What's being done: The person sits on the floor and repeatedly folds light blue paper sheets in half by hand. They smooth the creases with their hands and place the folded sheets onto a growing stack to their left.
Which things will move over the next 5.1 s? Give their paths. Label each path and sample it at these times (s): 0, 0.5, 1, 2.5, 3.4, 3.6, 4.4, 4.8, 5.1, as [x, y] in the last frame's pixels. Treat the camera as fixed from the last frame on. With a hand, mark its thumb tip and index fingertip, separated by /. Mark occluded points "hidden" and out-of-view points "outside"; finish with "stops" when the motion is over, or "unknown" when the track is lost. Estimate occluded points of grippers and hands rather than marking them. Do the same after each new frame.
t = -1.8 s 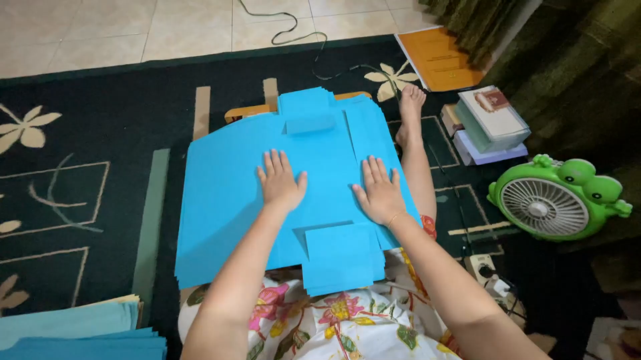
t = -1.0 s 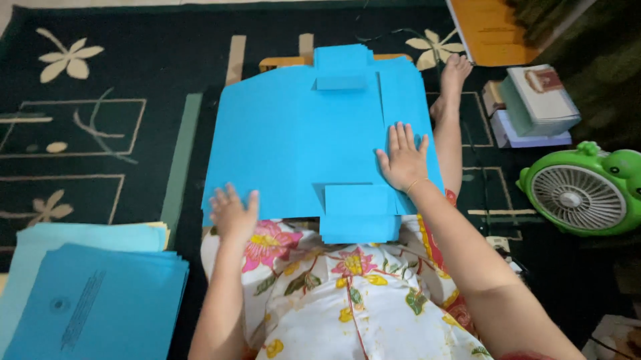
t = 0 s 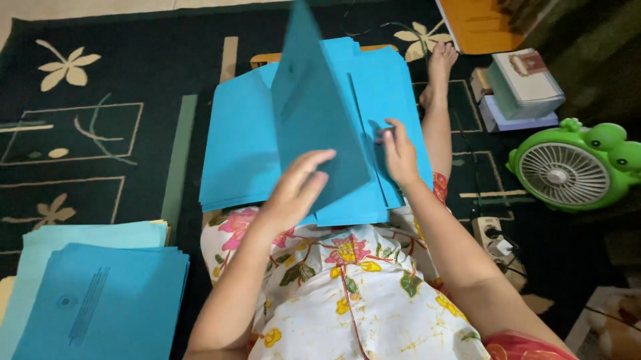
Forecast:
blue paper folder sheet: [330, 135] [340, 143] [345, 138] [342, 142] [343, 141] [343, 143] [352, 138] stops
left hand: [323, 175]/[334, 154] [340, 170]/[321, 142] [340, 152]/[316, 128] [325, 151]/[316, 129] [325, 151]/[318, 129] [325, 151]/[318, 129] [330, 152]/[325, 131] [338, 138]/[321, 119] [346, 93]/[333, 74]
right hand: [388, 133]/[385, 121] [365, 130]/[365, 118] [319, 96]/[324, 78] [355, 89]/[367, 74] [327, 105]/[325, 86] [343, 81]/[351, 64] [344, 167]/[345, 142] [358, 92]/[369, 76] [359, 90]/[369, 75]

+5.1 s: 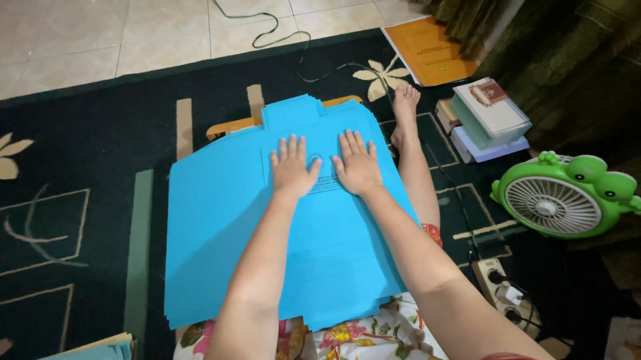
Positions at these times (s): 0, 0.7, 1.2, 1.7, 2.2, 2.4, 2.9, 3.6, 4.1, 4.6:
blue paper folder sheet: [333, 210] [336, 219] [338, 218] [338, 218] [343, 217] [339, 218] [337, 222] [335, 227] [343, 256] [329, 254]
left hand: [320, 160]/[302, 140] [342, 283]/[316, 252] [330, 182]/[322, 156] [304, 208]/[275, 189] [365, 288]/[362, 240] [342, 233]/[344, 194] [314, 181]/[300, 148] [323, 279]/[294, 251] [323, 278]/[292, 252] [285, 311]/[275, 297]
right hand: [333, 155]/[340, 136] [332, 156]/[339, 135] [333, 156]/[341, 137] [334, 156]/[341, 138] [333, 156]/[340, 135] [333, 157]/[340, 138] [337, 155]/[341, 138] [335, 158]/[340, 143] [357, 296]/[349, 262] [402, 277]/[406, 260]

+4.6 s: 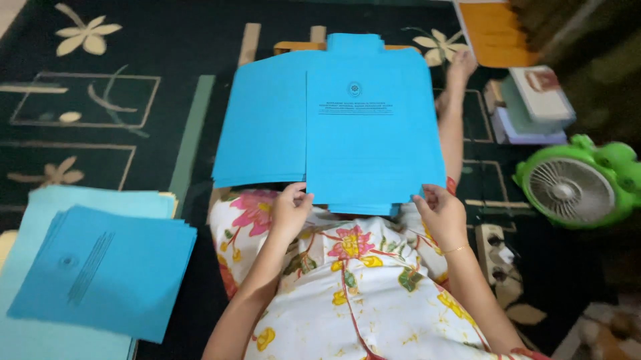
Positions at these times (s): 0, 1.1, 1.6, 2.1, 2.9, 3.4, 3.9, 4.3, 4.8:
blue paper folder sheet: [371, 135] [97, 273] [158, 214] stops
blue paper folder sheet: [265, 125] [265, 125] [265, 125] [336, 128] [327, 135] [330, 132] [329, 138] [324, 139] [332, 127]
left hand: [311, 196]/[305, 186] [155, 340]/[148, 345] [254, 197]/[234, 179] [348, 138]/[324, 112] [352, 141]/[326, 115] [355, 142]/[327, 117] stops
right hand: [415, 199]/[423, 188] [179, 255]/[175, 236] [346, 156]/[340, 147] [393, 169]/[407, 147] [386, 77]/[407, 66] [429, 164]/[451, 157] [385, 128]/[407, 114] [383, 66]/[407, 57] [413, 190]/[417, 165]

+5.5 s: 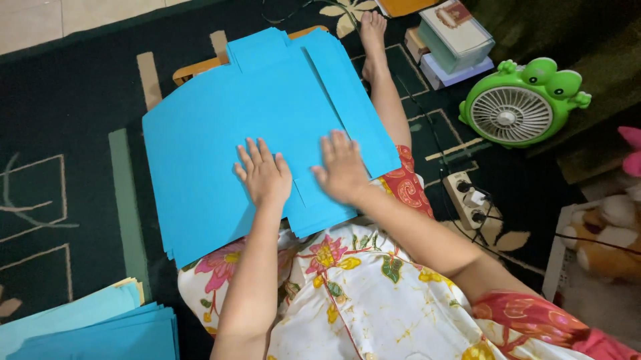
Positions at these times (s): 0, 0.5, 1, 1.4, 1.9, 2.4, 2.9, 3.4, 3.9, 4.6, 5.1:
blue paper folder sheet: [268, 140] [267, 138] [270, 144] [274, 142] [272, 144] [272, 144] [271, 143] [264, 146] [262, 135] [309, 129] [309, 137]
left hand: [278, 157]/[260, 142] [281, 160]/[261, 141] [265, 98]/[242, 80] [237, 61]/[250, 72] [316, 79]/[309, 57] [256, 97]/[228, 88] [266, 200]/[231, 190] [167, 256]/[154, 259] [213, 195]/[184, 176] [316, 162]/[297, 139] [314, 160]/[297, 138]
right hand: [310, 169]/[322, 140] [315, 143]/[320, 106] [318, 122]/[334, 92] [318, 120]/[334, 91] [316, 121]/[333, 91] [316, 120]/[332, 91] [318, 120]/[331, 89] [315, 121]/[330, 90] [327, 110]/[329, 92] [335, 109]/[340, 90] [272, 98]/[276, 72]

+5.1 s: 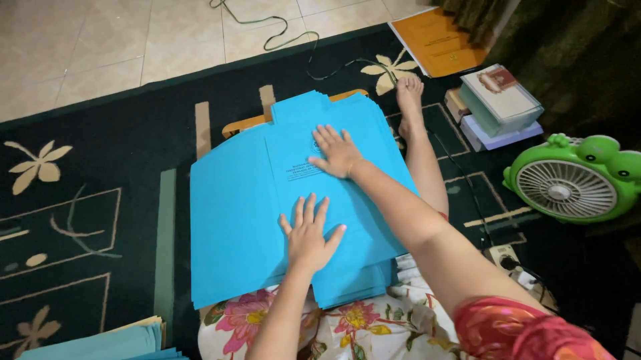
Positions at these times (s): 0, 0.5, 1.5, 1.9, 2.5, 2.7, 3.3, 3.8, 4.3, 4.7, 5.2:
left hand: [343, 228]/[327, 202] [343, 227]/[326, 201] [334, 224]/[323, 206] [333, 224]/[322, 205] [326, 222]/[322, 205] [327, 222]/[323, 205] [337, 185]/[314, 165] [300, 162]/[275, 149] [356, 242]/[347, 212] [317, 149]/[305, 130] [323, 223]/[297, 203]
right hand: [307, 159]/[314, 133] [349, 161]/[368, 139] [320, 140]/[323, 121] [350, 170]/[362, 147] [338, 222]/[332, 194] [320, 164]/[316, 144] [341, 160]/[350, 139] stops

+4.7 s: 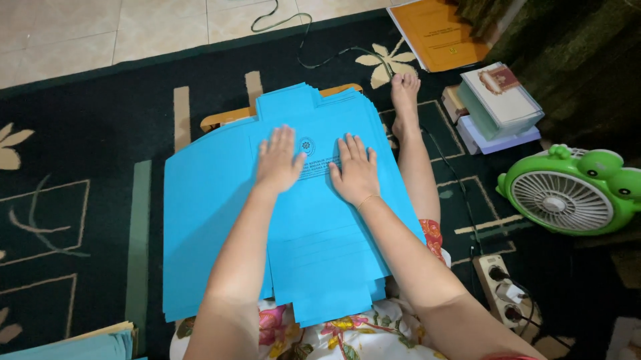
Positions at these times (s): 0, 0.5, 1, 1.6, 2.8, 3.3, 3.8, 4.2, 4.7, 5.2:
blue paper folder sheet: [325, 208] [326, 205] [327, 206] [324, 202] [197, 270] outside outside outside outside hidden
left hand: [304, 153]/[292, 131] [308, 237]/[280, 213] [330, 207]/[317, 167] [313, 246]/[282, 222] outside/[183, 359] outside outside [229, 296]/[200, 275] [302, 222]/[272, 192] [304, 217]/[273, 190]
right hand: [331, 163]/[340, 142] [330, 163]/[339, 142] [332, 164]/[341, 142] [330, 162]/[339, 142] [300, 290]/[291, 275] outside [214, 335]/[199, 326] [374, 237]/[376, 216] [346, 198]/[367, 171] [326, 132]/[349, 110]

